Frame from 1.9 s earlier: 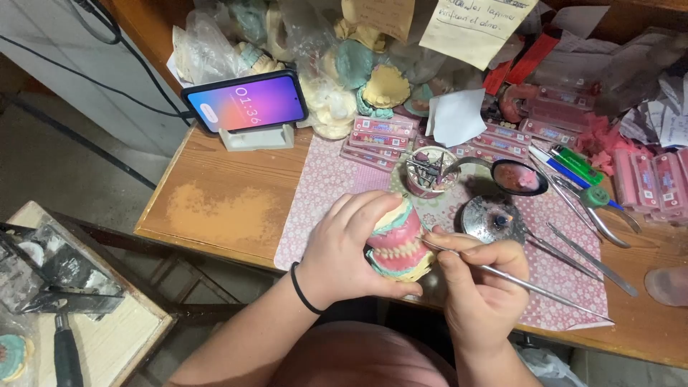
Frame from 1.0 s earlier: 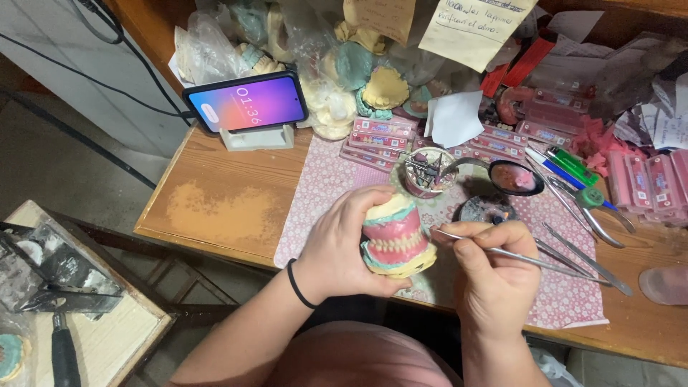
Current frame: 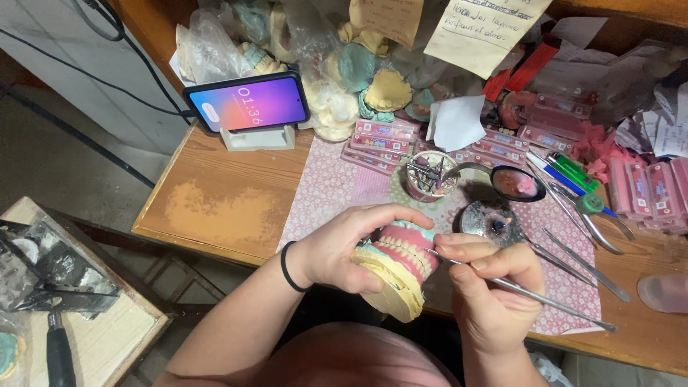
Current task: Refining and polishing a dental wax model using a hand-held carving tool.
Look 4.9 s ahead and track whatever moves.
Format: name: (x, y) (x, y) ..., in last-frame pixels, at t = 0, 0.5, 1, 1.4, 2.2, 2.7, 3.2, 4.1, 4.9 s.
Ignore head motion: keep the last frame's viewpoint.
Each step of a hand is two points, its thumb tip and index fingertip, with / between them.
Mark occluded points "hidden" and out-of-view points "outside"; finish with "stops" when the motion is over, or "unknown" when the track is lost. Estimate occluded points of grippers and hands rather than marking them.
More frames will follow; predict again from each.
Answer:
dental wax model on plaster casts: (396, 267) (396, 269) (396, 271) (397, 270) (392, 271) (394, 269) (393, 269) (401, 248) (415, 248)
long metal wax carving tool: (520, 289) (515, 290) (508, 296) (505, 293) (498, 303) (504, 297) (496, 309) (645, 207) (640, 172)
left hand: (381, 284)/(425, 223) (381, 283)/(427, 226) (381, 284)/(427, 231) (379, 279)/(427, 227) (369, 270)/(426, 231) (371, 268)/(426, 226) (371, 272)/(425, 227) (396, 307)/(411, 205) (423, 303)/(422, 206)
right hand: (458, 271)/(480, 273) (458, 271)/(478, 274) (455, 276)/(475, 279) (459, 280)/(478, 278) (451, 281)/(469, 285) (460, 277)/(479, 279) (448, 283)/(468, 286) (572, 190)/(612, 183) (567, 183)/(591, 180)

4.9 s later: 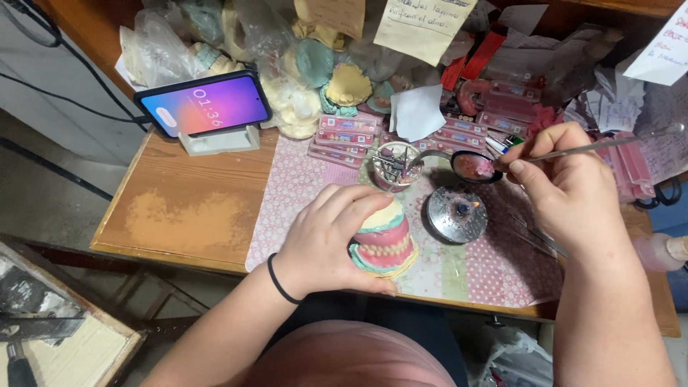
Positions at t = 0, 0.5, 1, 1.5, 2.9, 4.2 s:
long metal wax carving tool: (581, 149) (609, 191) (502, 282) (500, 293) (496, 295) (513, 263)
left hand: (394, 293)/(386, 198) (402, 290)/(395, 201) (417, 279)/(395, 196) (416, 276)/(395, 196) stops
right hand: (519, 165)/(539, 160) (554, 183)/(588, 181) (447, 255)/(469, 259) (441, 258)/(460, 265) (436, 263)/(453, 270) (452, 247)/(471, 249)

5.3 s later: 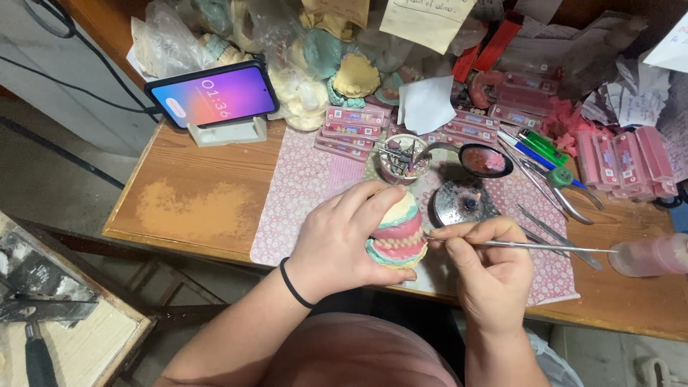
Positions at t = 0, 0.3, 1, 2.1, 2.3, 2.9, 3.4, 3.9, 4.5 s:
dental wax model on plaster casts: (398, 231) (398, 232) (399, 229) (396, 221) (395, 222) (393, 218) stops
long metal wax carving tool: (520, 245) (510, 251) (490, 284) (529, 275) (609, 216) (590, 133) (569, 239) (505, 266) (498, 267)
left hand: (412, 273)/(399, 192) (411, 273)/(399, 192) (415, 270)/(399, 189) (410, 268)/(390, 179) (402, 277)/(388, 179) (392, 272)/(386, 182) (391, 269)/(392, 179) stops
right hand: (454, 241)/(474, 240) (449, 242)/(470, 242) (445, 251)/(467, 263) (467, 240)/(487, 247) (549, 185)/(576, 192) (528, 149)/(548, 148) (494, 221)/(519, 220) (437, 229)/(456, 240) (431, 231)/(447, 238)

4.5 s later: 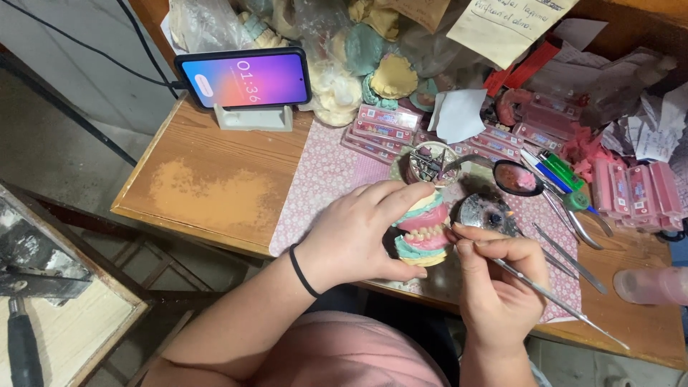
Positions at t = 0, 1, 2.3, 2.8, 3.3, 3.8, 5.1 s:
long metal wax carving tool: (534, 286) (538, 284) (551, 264) (545, 284) (529, 291) (540, 288) (541, 281)

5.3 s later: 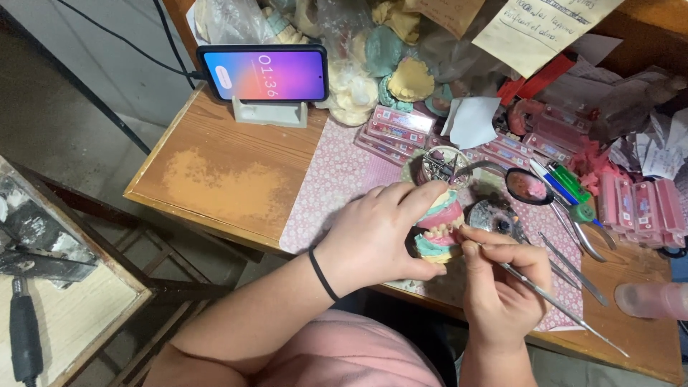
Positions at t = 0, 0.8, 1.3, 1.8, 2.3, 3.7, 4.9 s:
long metal wax carving tool: (540, 292) (548, 291) (529, 297) (553, 284) (546, 287) (538, 291) (502, 284)
right hand: (470, 245)/(488, 256) (475, 249)/(489, 257) (468, 246)/(475, 258) (478, 246)/(494, 253) (467, 245)/(488, 254) (467, 249)/(482, 259) (449, 252)/(466, 263)

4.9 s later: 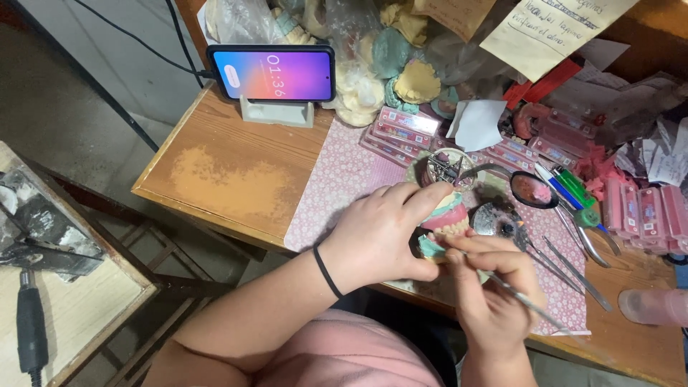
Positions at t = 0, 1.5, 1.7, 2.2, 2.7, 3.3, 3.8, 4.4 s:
dental wax model on plaster casts: (444, 224) (442, 228) (443, 228) (442, 228) (440, 232) (439, 232) (440, 235) (421, 258)
long metal wax carving tool: (505, 286) (556, 273) (534, 271) (557, 270) (665, 241) (648, 162) (662, 223) (627, 289)
left hand: (432, 270)/(447, 187) (435, 275)/(448, 190) (434, 274)/(446, 190) (434, 276)/(447, 190) (427, 280)/(443, 192) (429, 278)/(446, 194) (440, 276)/(440, 195) (395, 288)/(443, 223)
right hand: (453, 253)/(469, 264) (477, 253)/(500, 258) (464, 249)/(485, 257) (474, 250)/(495, 255) (597, 213)/(630, 225) (570, 180)/(589, 184) (587, 192)/(621, 202) (593, 249)/(605, 234)

